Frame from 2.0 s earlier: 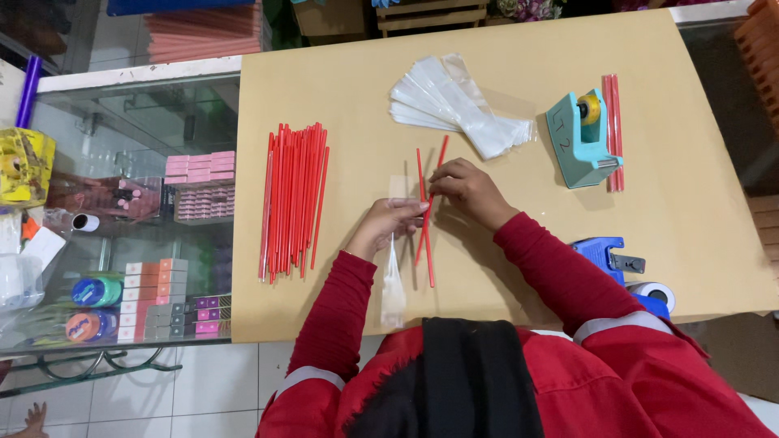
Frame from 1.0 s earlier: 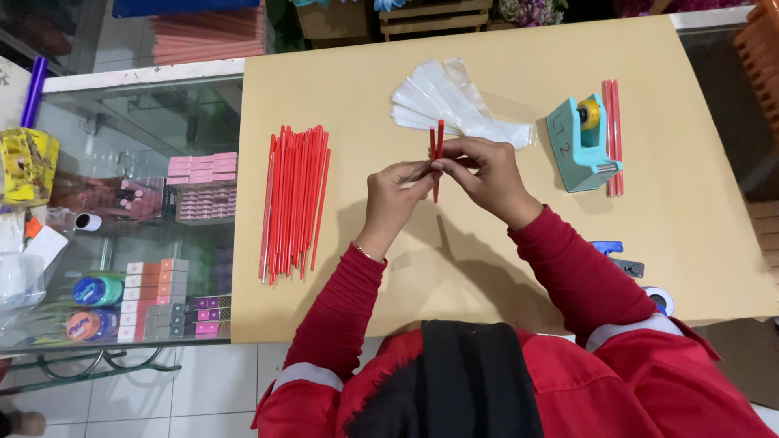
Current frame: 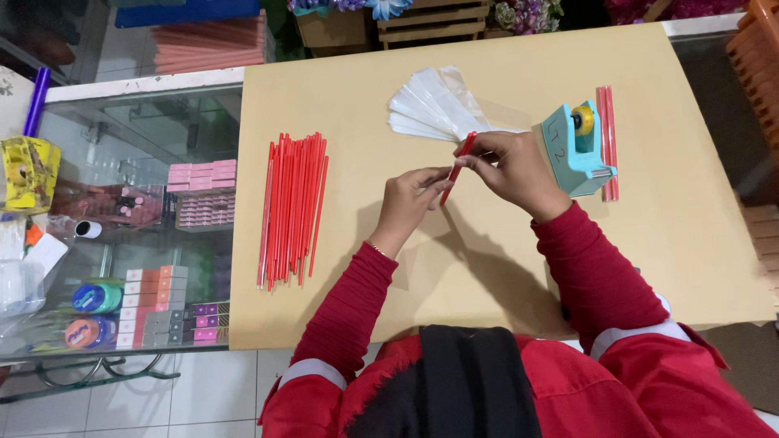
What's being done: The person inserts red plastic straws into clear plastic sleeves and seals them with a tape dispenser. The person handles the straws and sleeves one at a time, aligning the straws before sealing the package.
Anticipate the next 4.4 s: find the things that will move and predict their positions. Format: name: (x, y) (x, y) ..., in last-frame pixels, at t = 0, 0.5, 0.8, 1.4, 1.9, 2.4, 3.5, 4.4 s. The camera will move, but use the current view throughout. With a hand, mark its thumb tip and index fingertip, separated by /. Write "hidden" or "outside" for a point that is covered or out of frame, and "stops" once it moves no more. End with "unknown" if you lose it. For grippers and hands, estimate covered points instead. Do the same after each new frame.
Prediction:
pair of red straws: (458, 169) (522, 125) (553, 105) (548, 112) (465, 157) (428, 192) (426, 201) (441, 194)
clear plastic sleeve: (407, 231) (400, 223) (401, 223) (399, 221) (411, 219) (421, 202) (425, 203) (438, 198)
left hand: (450, 182)/(450, 173) (408, 173)/(404, 157) (414, 180)/(401, 156) (415, 178)/(392, 145) (433, 182)/(421, 148) (427, 176)/(413, 142) (438, 190)/(436, 180) (433, 199)/(434, 190)
right hand: (457, 159)/(461, 155) (557, 100)/(557, 97) (604, 78)/(598, 77) (592, 88)/(588, 87) (479, 131)/(481, 123) (467, 142)/(468, 128) (461, 147)/(462, 143) (452, 151)/(454, 142)

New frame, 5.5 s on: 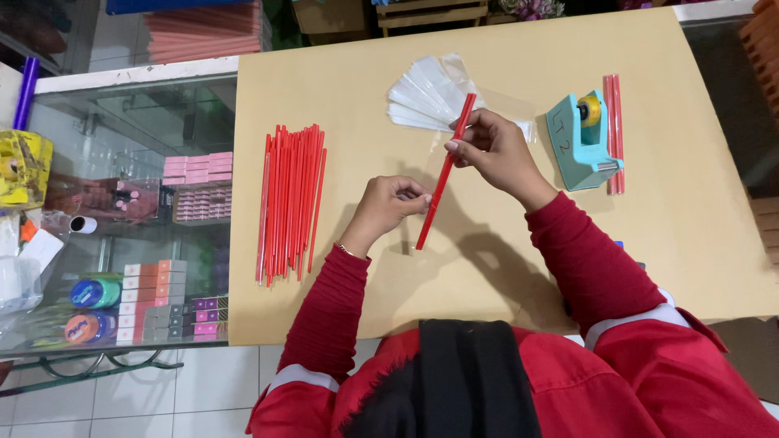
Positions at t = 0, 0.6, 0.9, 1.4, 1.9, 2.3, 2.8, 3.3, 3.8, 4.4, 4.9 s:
pair of red straws: (446, 172) (453, 160) (455, 158) (448, 174) (445, 174) (444, 182) (449, 215) (443, 209) stops
clear plastic sleeve: (443, 175) (452, 163) (454, 160) (448, 174) (445, 174) (444, 182) (449, 214) (443, 208) stops
left hand: (428, 202)/(429, 194) (425, 210)/(423, 206) (425, 207)/(422, 205) (435, 191)/(436, 183) (429, 190)/(430, 182) (430, 193)/(432, 183) (432, 216)/(434, 213) (412, 212)/(413, 210) (409, 215)/(412, 211) (409, 214)/(408, 212) (410, 220)/(408, 218)
right hand: (450, 145)/(453, 129) (459, 131)/(463, 117) (461, 131)/(465, 116) (449, 142)/(455, 131) (472, 114)/(483, 93) (480, 120)/(486, 114) (465, 212)/(462, 197) (472, 206)/(469, 203) (477, 202)/(472, 201) (474, 205)/(477, 201) (480, 210)/(481, 208)

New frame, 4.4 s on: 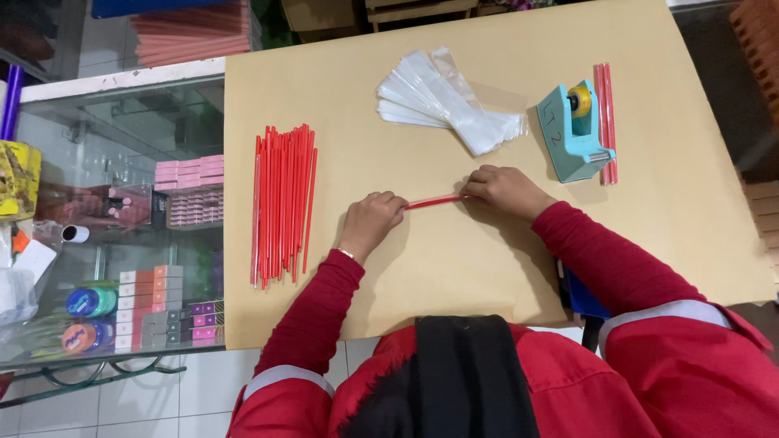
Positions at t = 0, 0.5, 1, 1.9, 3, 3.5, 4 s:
pair of red straws: (435, 202) (434, 204) (433, 199) (433, 190) stops
clear plastic sleeve: (435, 201) (434, 204) (433, 199) (433, 190) stops
left hand: (401, 209)/(400, 207) (402, 214)/(400, 213) (402, 208)/(400, 207) (404, 193)/(403, 191) stops
right hand: (466, 197)/(469, 193) (473, 202)/(473, 199) (469, 193)/(470, 191) (469, 182)/(467, 180) (466, 178)/(466, 175) (462, 184)/(462, 178) (444, 191)/(441, 176)

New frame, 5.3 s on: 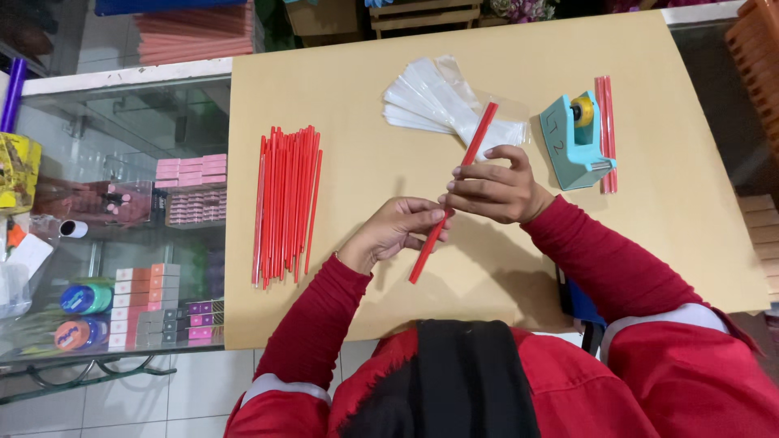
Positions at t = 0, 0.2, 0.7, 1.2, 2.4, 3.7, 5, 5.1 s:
pair of red straws: (453, 192) (442, 179) (446, 173) (450, 178) (463, 201) (456, 172) (475, 185) (475, 185)
clear plastic sleeve: (453, 192) (442, 179) (446, 173) (450, 176) (463, 199) (456, 171) (475, 184) (475, 184)
left hand: (444, 214)/(449, 214) (436, 206)/(438, 200) (441, 204)/(437, 185) (446, 211)/(446, 195) (456, 230)/(464, 217) (454, 196)/(452, 185) (474, 206)/(473, 199) (473, 205)/(471, 198)
right hand: (450, 194)/(446, 202) (464, 184)/(484, 164) (440, 158)/(447, 142) (464, 139)/(459, 123) (486, 131)/(480, 135) (450, 160)/(452, 153) (609, 152)/(603, 156) (614, 159)/(604, 162)

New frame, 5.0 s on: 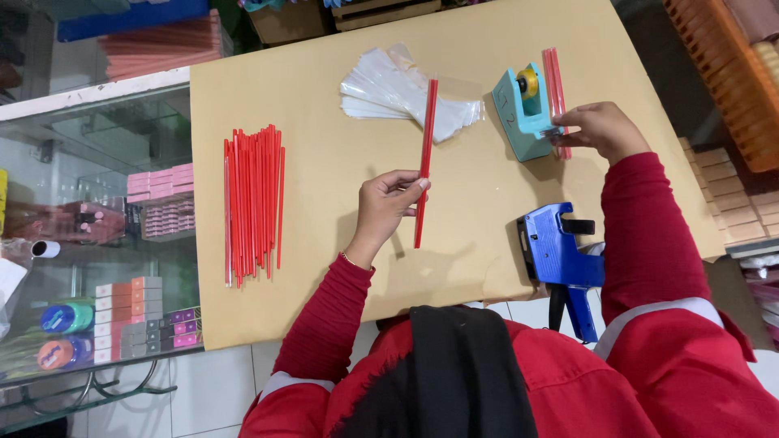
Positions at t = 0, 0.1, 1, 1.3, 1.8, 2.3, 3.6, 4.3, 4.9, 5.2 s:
pair of red straws: (425, 163) (424, 163) (417, 146) (414, 144) (406, 146) (408, 145) (417, 147) (418, 148) (417, 154) (416, 159)
clear plastic sleeve: (425, 162) (424, 162) (417, 145) (414, 143) (406, 145) (407, 143) (417, 145) (418, 147) (417, 152) (416, 157)
piece of clear tape: hidden hidden (536, 162) (460, 162) (416, 167) (411, 165) hidden hidden hidden hidden
left hand: (425, 183)/(425, 177) (424, 182)/(424, 176) (420, 169)/(417, 161) (418, 169)/(415, 160) (413, 172)/(408, 164) (412, 172)/(409, 161) (426, 181)/(420, 164) (423, 184)/(416, 163) (421, 187)/(378, 135) (416, 186)/(379, 138)
right hand: (554, 119)/(550, 123) (560, 125)/(552, 130) (535, 164)/(539, 164) (465, 160)/(462, 154) (415, 162)/(428, 111) (412, 159)/(425, 116) (403, 152)/(407, 143) (407, 173)/(412, 150) (412, 149)/(411, 148) (410, 171)/(409, 156)

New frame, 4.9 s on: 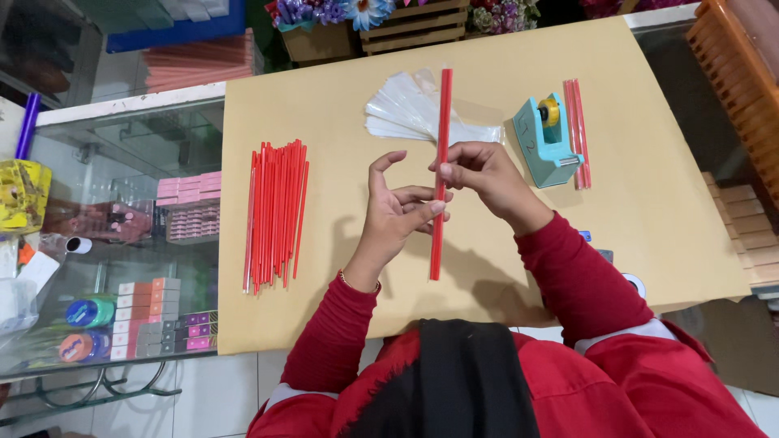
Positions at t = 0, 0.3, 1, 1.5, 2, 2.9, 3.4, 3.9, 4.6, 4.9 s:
pair of red straws: (441, 174) (439, 179) (443, 180) (429, 213) (428, 213) (427, 202) (431, 202) (432, 208) (435, 206) (438, 200)
clear plastic sleeve: (441, 173) (439, 177) (443, 179) (429, 213) (428, 213) (427, 202) (431, 202) (432, 208) (435, 206) (438, 200)
left hand: (443, 207)/(404, 154) (437, 205)/(404, 157) (446, 225)/(419, 159) (422, 172)/(422, 158) (430, 176)/(428, 165) (429, 175)/(427, 162) (435, 195)/(434, 181) (435, 195)/(437, 187) (438, 205)/(436, 196) (440, 200)/(438, 192)
right hand: (436, 169)/(435, 169) (432, 191)/(433, 176) (436, 164)/(439, 153) (420, 202)/(421, 190) (440, 184)/(440, 154) (432, 150)/(435, 152) (441, 139)/(447, 140) (453, 132)/(456, 134) (469, 115)/(462, 114) (433, 181)/(448, 161)

